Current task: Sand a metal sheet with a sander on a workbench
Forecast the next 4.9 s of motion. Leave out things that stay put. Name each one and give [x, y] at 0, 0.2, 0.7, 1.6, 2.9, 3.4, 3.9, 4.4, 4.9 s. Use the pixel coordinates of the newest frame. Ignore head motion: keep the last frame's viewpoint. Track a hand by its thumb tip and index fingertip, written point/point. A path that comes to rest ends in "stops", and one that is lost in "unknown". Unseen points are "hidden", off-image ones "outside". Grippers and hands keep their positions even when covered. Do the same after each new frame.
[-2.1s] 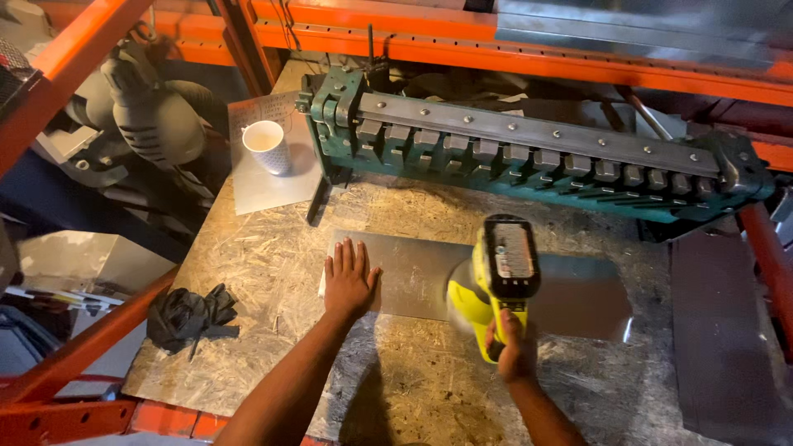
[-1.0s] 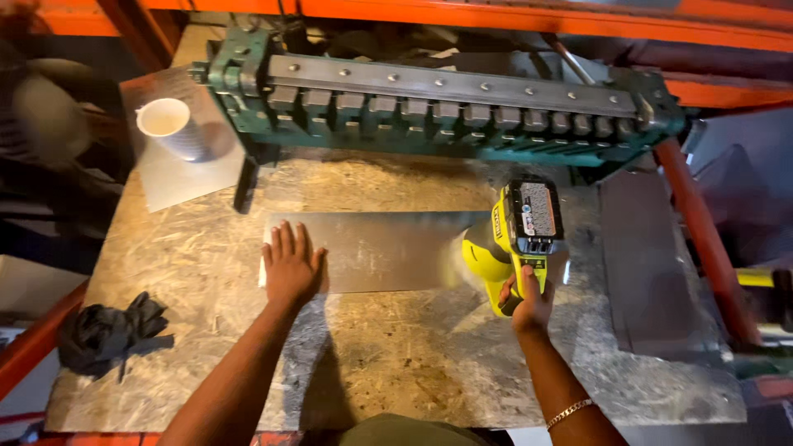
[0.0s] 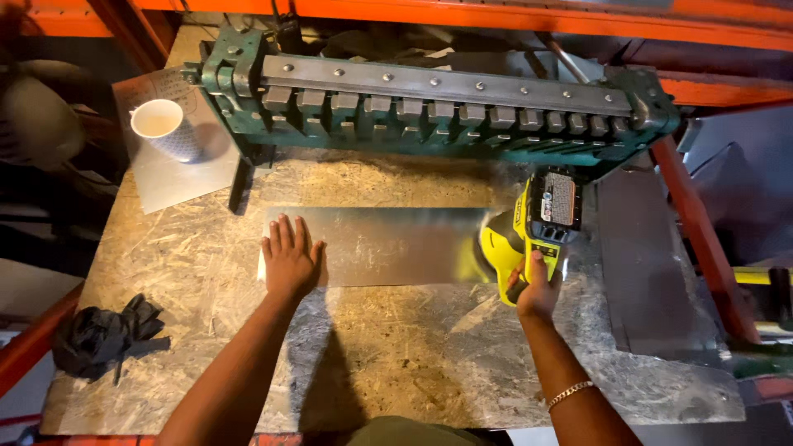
yellow-green cordless sander: [534, 235] [511, 224] [449, 224] [513, 238] [532, 254] [478, 245] [389, 252] [418, 250] [527, 239]
right hand: [539, 243]/[543, 259] [516, 239]/[509, 255] [454, 246]/[445, 271] [523, 256]/[513, 270] [536, 273]/[520, 291] [486, 267]/[473, 286] [403, 279]/[401, 300] [438, 280]/[449, 288] [541, 264]/[548, 270]

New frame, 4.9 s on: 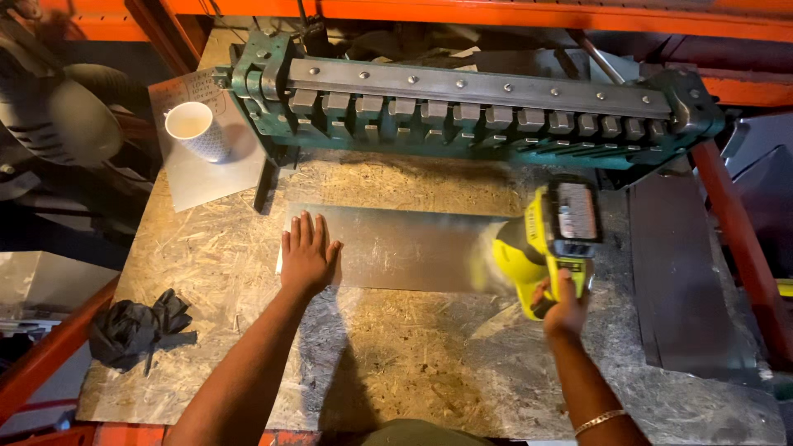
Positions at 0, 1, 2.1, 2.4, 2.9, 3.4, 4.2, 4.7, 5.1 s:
yellow-green cordless sander: [551, 244] [526, 230] [393, 234] [419, 233] [533, 226] [608, 237] [541, 257] [496, 246] [442, 243]
right hand: [565, 270]/[573, 277] [529, 250]/[511, 271] [406, 256]/[404, 285] [434, 254]/[430, 281] [547, 247]/[530, 264] [614, 258]/[588, 274] [550, 286]/[538, 296] [502, 270]/[484, 295] [450, 270]/[440, 290]

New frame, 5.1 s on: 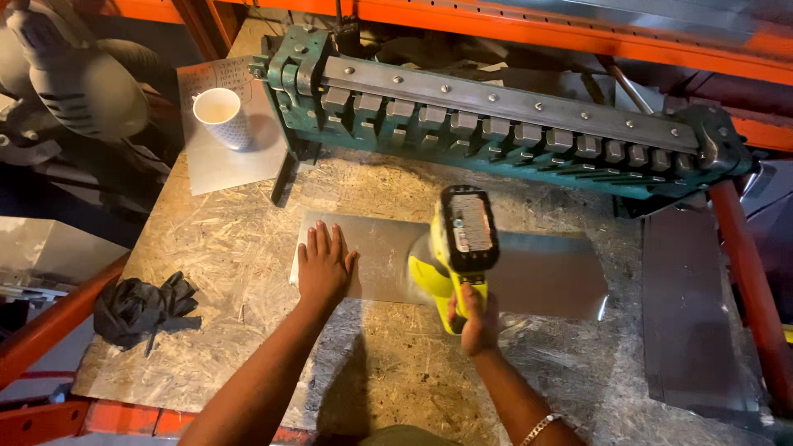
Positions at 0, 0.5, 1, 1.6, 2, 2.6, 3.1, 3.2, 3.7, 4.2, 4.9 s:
yellow-green cordless sander: [460, 255] [421, 255] [449, 244] [415, 234] [400, 234] [452, 234] [464, 233] [452, 230] [376, 213] [308, 200] [353, 213]
left hand: [355, 252]/[336, 226] [362, 255]/[351, 238] [441, 288]/[442, 277] [435, 276]/[423, 265] [418, 271]/[417, 281] [470, 286]/[460, 286] [471, 281]/[463, 286] [464, 279]/[456, 282] [391, 255]/[381, 263] [329, 233]/[322, 244] [374, 256]/[362, 260]
right hand: [465, 283]/[452, 302] [430, 286]/[425, 307] [477, 280]/[444, 272] [509, 272]/[538, 251] [517, 298]/[551, 272] [529, 305]/[558, 270] [528, 302]/[557, 268] [526, 303]/[553, 273] [527, 302]/[561, 269] stops

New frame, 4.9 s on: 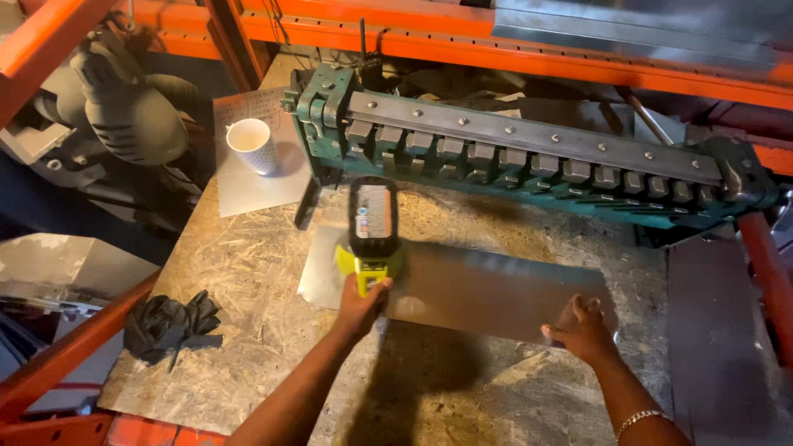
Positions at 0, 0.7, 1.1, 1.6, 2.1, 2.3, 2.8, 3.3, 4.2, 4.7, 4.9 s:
yellow-green cordless sander: [370, 239] [478, 254] [483, 266] [404, 248] [342, 238] [316, 230] [352, 240] [424, 249] [396, 251] [320, 239] [315, 246]
left hand: [390, 281]/[378, 286] [491, 303]/[480, 307] [488, 317]/[480, 318] [414, 295]/[409, 301] [349, 284]/[346, 289] [327, 274]/[320, 283] [359, 288]/[352, 300] [428, 296]/[422, 304] [397, 300]/[398, 303] [332, 280]/[326, 300] [326, 289]/[320, 307]

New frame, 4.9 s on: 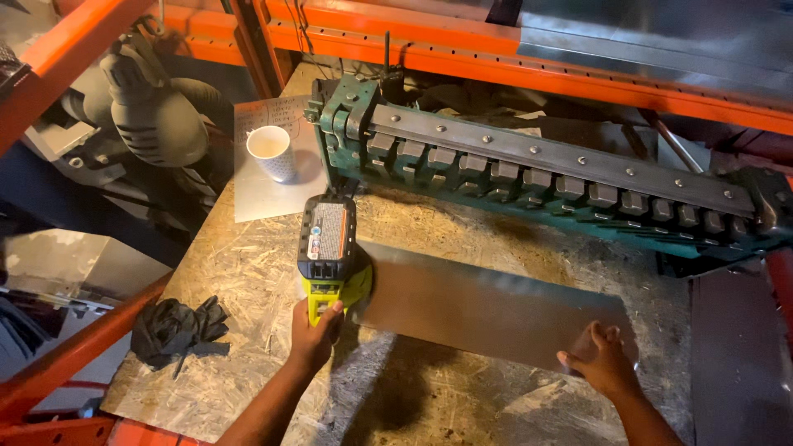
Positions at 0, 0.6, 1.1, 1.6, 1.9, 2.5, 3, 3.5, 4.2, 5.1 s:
yellow-green cordless sander: [331, 258] [392, 273] [467, 297] [478, 298] [431, 288] [351, 269] [381, 283] [452, 299] [508, 309] [366, 242]
left hand: [340, 303]/[332, 320] [403, 324]/[398, 329] [469, 351]/[462, 355] [479, 351]/[470, 352] [436, 341]/[430, 340] [367, 316]/[360, 329] [385, 337]/[375, 350] [458, 357]/[451, 356] [504, 367]/[495, 365] [380, 276]/[374, 283]
right hand: [558, 355]/[596, 321] [557, 354]/[595, 321] [589, 366]/[564, 355] [559, 356]/[593, 324] [561, 357]/[589, 328] [562, 352]/[600, 322] [560, 355]/[598, 322] [573, 362]/[588, 322] [563, 354]/[593, 325] [559, 353]/[596, 323]

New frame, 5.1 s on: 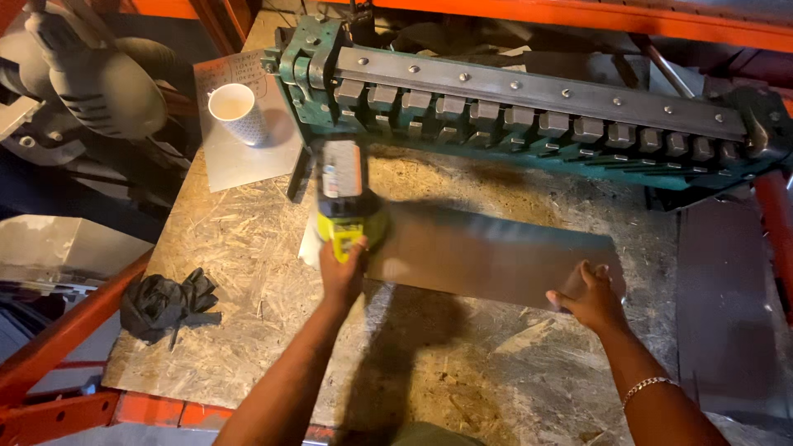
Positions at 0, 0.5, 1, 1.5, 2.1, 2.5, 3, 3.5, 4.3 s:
yellow-green cordless sander: [346, 202] [328, 191] [379, 198] [437, 215] [492, 225] [478, 226] [403, 210] [337, 197] [321, 186]
left hand: [363, 235]/[359, 243] [351, 224]/[345, 231] [396, 235]/[387, 245] [452, 255]/[440, 262] [496, 275]/[491, 274] [486, 272]/[473, 276] [410, 251]/[400, 255] [354, 232]/[349, 243] [343, 221]/[340, 234]

